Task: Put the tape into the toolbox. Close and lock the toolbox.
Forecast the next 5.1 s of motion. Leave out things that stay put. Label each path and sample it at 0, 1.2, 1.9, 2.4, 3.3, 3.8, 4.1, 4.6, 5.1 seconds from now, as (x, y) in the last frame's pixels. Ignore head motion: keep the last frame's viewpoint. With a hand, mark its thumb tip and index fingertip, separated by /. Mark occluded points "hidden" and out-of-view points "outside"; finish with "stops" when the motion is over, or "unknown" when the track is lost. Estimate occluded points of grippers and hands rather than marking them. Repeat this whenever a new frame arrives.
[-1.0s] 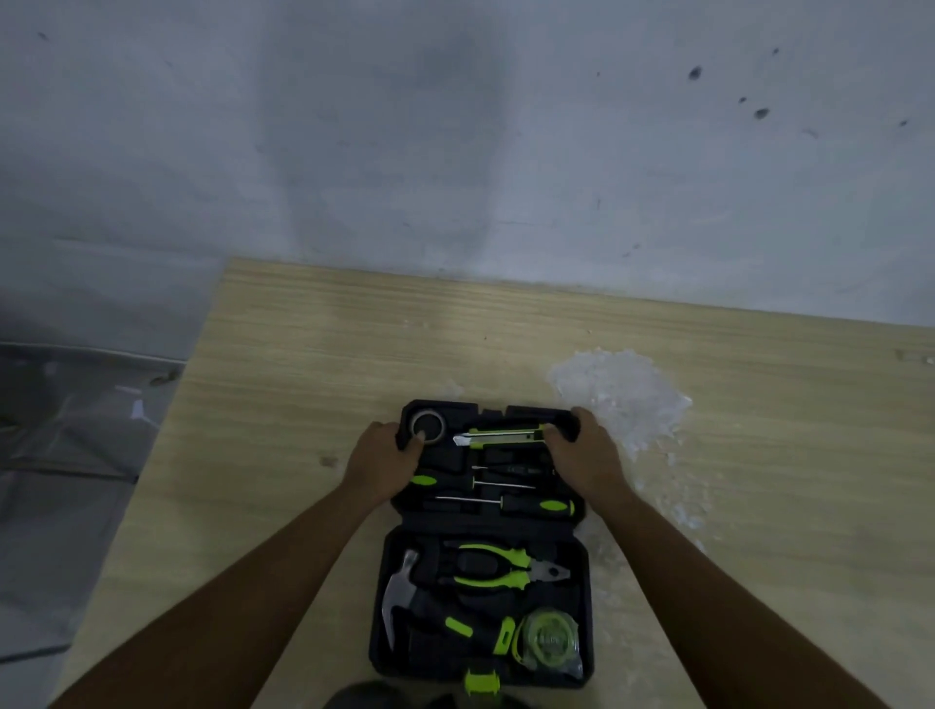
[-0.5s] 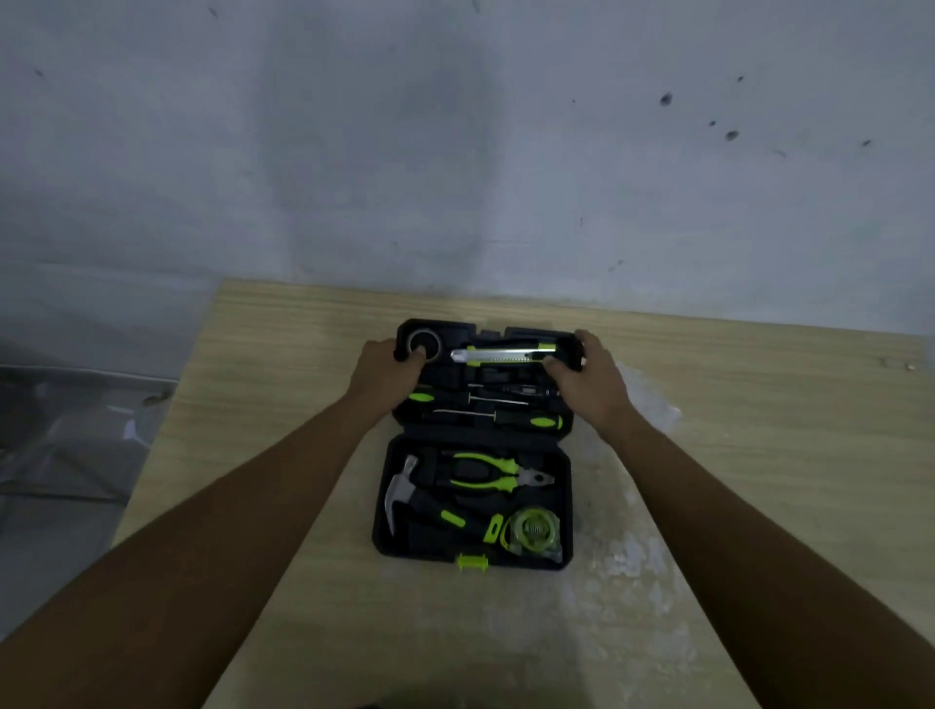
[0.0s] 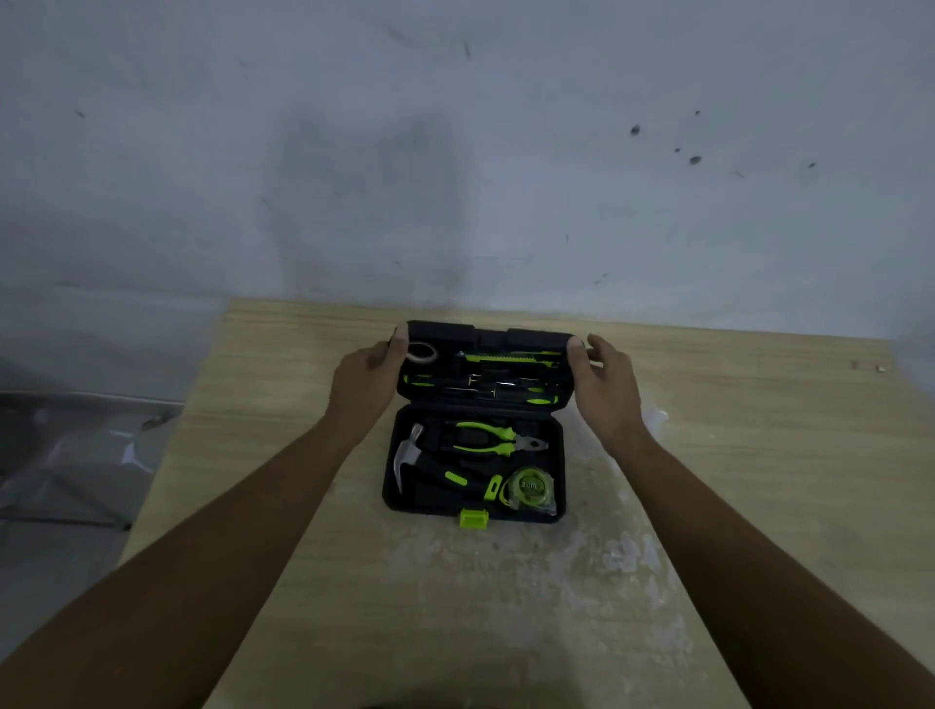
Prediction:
black toolbox with green latch: (479, 424) (476, 462) (477, 456) (482, 455) (483, 459) (483, 459) (484, 457) stops
left hand: (404, 330)/(385, 383) (408, 497)/(396, 469) (409, 492)/(394, 472) (438, 472)/(440, 435) (442, 484)/(442, 452) (471, 505)/(438, 449) (473, 507)/(436, 446) (467, 507)/(439, 449) (444, 489)/(411, 430)
right hand: (572, 341)/(580, 340) (545, 518)/(567, 485) (542, 502)/(567, 491) (541, 497)/(547, 514) (487, 509)/(473, 520) (487, 509)/(488, 548) (488, 529)/(496, 542) (512, 535)/(515, 548) (536, 507)/(567, 466)

